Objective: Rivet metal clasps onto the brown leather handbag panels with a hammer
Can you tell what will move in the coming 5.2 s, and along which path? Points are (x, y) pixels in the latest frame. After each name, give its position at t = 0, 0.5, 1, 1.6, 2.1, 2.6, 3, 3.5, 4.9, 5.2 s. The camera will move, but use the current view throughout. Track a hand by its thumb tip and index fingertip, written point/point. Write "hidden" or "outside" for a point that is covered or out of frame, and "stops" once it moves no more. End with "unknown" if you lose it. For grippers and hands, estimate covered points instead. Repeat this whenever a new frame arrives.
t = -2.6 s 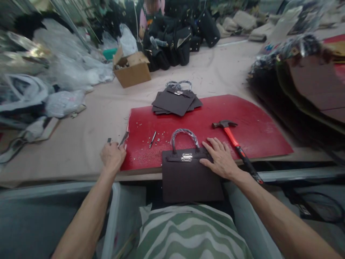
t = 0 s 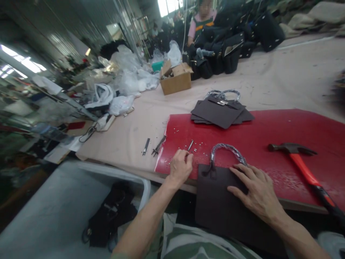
flat dark steel slot punch: (146, 147) hidden hidden (149, 140) (147, 144) (144, 142) (186, 152) (220, 173) (230, 178) (232, 178)
left hand: (190, 154)/(190, 157) (163, 147)/(161, 149) (160, 147)/(157, 149) (149, 142)/(149, 143) (143, 144)/(139, 143) (147, 141)/(145, 146) (189, 156)/(181, 150) (220, 177)/(218, 172) (227, 180)/(232, 179) (228, 180)/(233, 178)
right hand: (231, 185)/(231, 169) (227, 186)/(229, 169) (227, 187)/(229, 169) (230, 182)/(229, 167) (228, 183)/(227, 166) (226, 188)/(229, 169) (224, 193)/(229, 170) (225, 192)/(229, 170) (245, 186)/(244, 169) (310, 191)/(318, 189)

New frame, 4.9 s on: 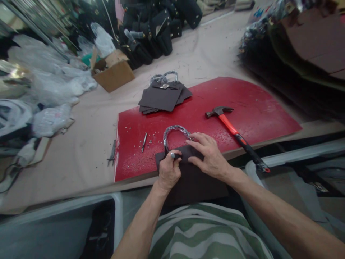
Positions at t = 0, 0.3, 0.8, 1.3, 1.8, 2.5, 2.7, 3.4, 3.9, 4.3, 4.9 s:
claw hammer with orange and black handle: (233, 132) (232, 129) (236, 128) (304, 139) (228, 136) (225, 134) (225, 134) (225, 134) (225, 134) (225, 134) hidden
flat dark steel slot punch: (175, 155) (177, 153) (178, 153) (179, 152) (177, 154) (174, 158) (170, 158) (174, 157) (175, 155) (179, 153) (181, 150)
right hand: (191, 155)/(187, 141) (234, 137)/(238, 134) (233, 129)/(233, 143) (247, 168)/(251, 177) (227, 139)/(229, 146) (186, 163)/(185, 145) (186, 162)/(184, 146) (186, 163)/(184, 145) (186, 163)/(184, 146) (207, 146)/(206, 132) unknown

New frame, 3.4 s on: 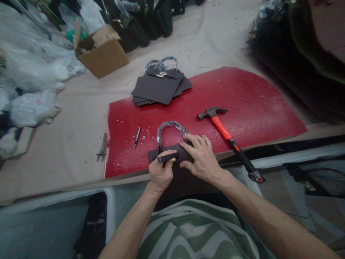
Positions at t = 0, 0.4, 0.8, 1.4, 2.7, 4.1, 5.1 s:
claw hammer with orange and black handle: (226, 136) (226, 136) (226, 136) hidden (219, 133) (222, 133) (222, 133)
flat dark steel slot punch: (168, 157) (169, 155) (173, 151) (178, 146) (177, 148) (119, 138) (119, 138)
thin round steel hole punch: (137, 137) (137, 137) (137, 137) (137, 137) (137, 137) (139, 133) (168, 150)
left hand: (172, 157)/(174, 153) (173, 155)/(177, 152) (175, 155)/(179, 153) (177, 155)/(180, 152) (177, 155)/(179, 152) (139, 136)/(137, 139) (168, 151)/(170, 150)
right hand: (181, 162)/(180, 144) (181, 162)/(180, 144) (205, 146)/(205, 131) unknown

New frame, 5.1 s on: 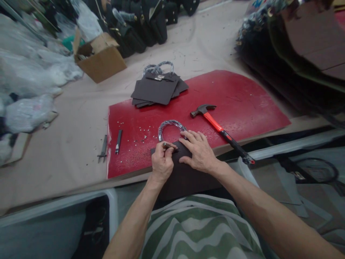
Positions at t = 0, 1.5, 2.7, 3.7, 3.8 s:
claw hammer with orange and black handle: (219, 129) (220, 139) (226, 128) (223, 124) (223, 124)
thin round steel hole punch: (170, 146) (178, 151) (178, 147) (135, 133) (135, 134)
left hand: (170, 147)/(172, 146) (177, 149)/(181, 148) (177, 150)/(180, 148) (136, 135)/(134, 135) (137, 136)/(134, 136)
right hand: (180, 159)/(179, 140) (213, 132)/(217, 136) (223, 130)/(223, 138) (197, 144)/(200, 127) (205, 139)/(208, 125)

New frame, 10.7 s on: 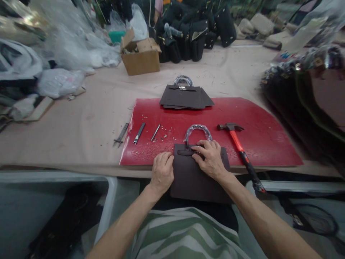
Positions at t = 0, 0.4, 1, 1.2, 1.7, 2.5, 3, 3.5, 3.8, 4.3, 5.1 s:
two-pronged steel punch: (122, 134) (122, 134) (122, 134) (122, 134) (123, 133) (136, 136) (162, 149) (162, 152) (166, 147) (164, 151) (166, 151)
left hand: (170, 162)/(176, 156) (170, 164)/(175, 157) (171, 167)/(176, 156) (164, 160)/(169, 154) (124, 137)/(117, 140) (145, 138)/(143, 138) (171, 151)/(170, 147) (172, 155)/(171, 151) (175, 151)/(173, 147) (173, 153)/(173, 151) (174, 155)/(175, 152)
right hand: (195, 153)/(192, 148) (194, 154)/(188, 145) (188, 156)/(188, 145) (186, 161)/(189, 144) (181, 164)/(186, 145) (181, 165)/(186, 146) (180, 169)/(185, 150) (180, 169)/(185, 151) (180, 166)/(186, 149) (185, 167)/(186, 151) (184, 167)/(186, 151)

